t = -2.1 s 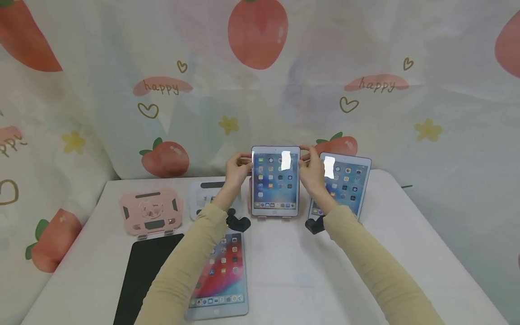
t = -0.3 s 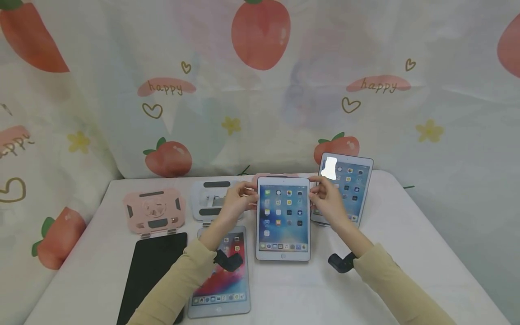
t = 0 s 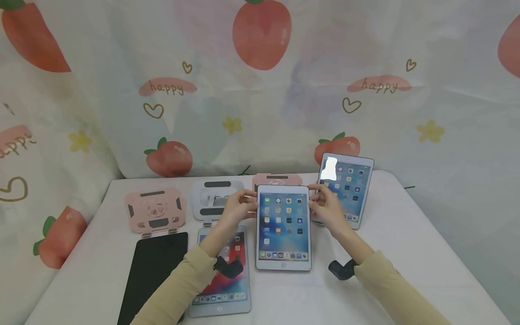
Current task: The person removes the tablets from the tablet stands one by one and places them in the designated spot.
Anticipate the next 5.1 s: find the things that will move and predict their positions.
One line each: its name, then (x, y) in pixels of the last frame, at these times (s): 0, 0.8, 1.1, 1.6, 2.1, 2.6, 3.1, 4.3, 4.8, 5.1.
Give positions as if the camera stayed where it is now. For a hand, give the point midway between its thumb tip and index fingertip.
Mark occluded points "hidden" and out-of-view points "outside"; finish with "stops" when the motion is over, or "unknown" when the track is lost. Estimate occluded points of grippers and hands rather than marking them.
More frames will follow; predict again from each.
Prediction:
white tablet with blue screen: (283, 227) (284, 246) (283, 252) (283, 259) (284, 263) stops
left hand: (267, 199) (267, 216) (266, 222) (266, 229) (266, 232) (266, 231) (267, 229) (277, 225) (292, 219) (303, 214)
right hand: (318, 194) (317, 210) (316, 216) (315, 224) (312, 229) (312, 229) (313, 229) (324, 234) (338, 233) (349, 231)

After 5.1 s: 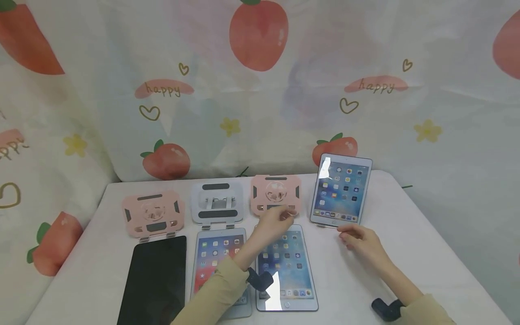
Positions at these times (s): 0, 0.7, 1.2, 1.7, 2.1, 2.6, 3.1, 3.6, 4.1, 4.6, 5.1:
white tablet with blue screen: (341, 191) (341, 191) (341, 191) (341, 191) (341, 192) (342, 191) (342, 191) (345, 192) (348, 193) (348, 199) (349, 209)
left hand: (303, 215) (315, 199) (318, 182) (325, 167) (327, 163) (328, 166) (327, 168) (330, 170) (333, 171) (332, 176) (333, 184)
right hand: (348, 231) (374, 205) (381, 182) (380, 170) (377, 169) (377, 169) (377, 169) (380, 170) (386, 172) (386, 177) (388, 185)

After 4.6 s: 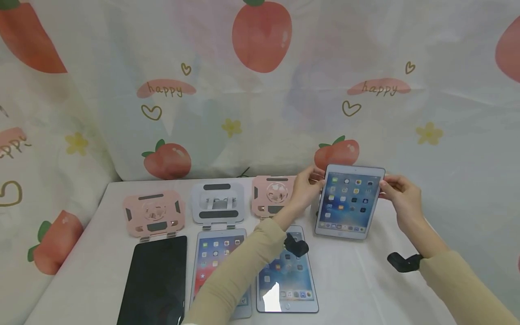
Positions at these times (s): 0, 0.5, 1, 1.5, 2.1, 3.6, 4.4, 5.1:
white tablet with blue screen: (349, 201) (351, 211) (352, 227) (353, 243) (354, 258) (354, 268) (354, 273) hidden
left hand: (334, 178) (335, 186) (334, 199) (333, 214) (332, 228) (329, 235) (329, 240) unknown
right hand: (388, 180) (390, 188) (390, 199) (385, 212) (384, 223) (378, 233) (377, 238) unknown

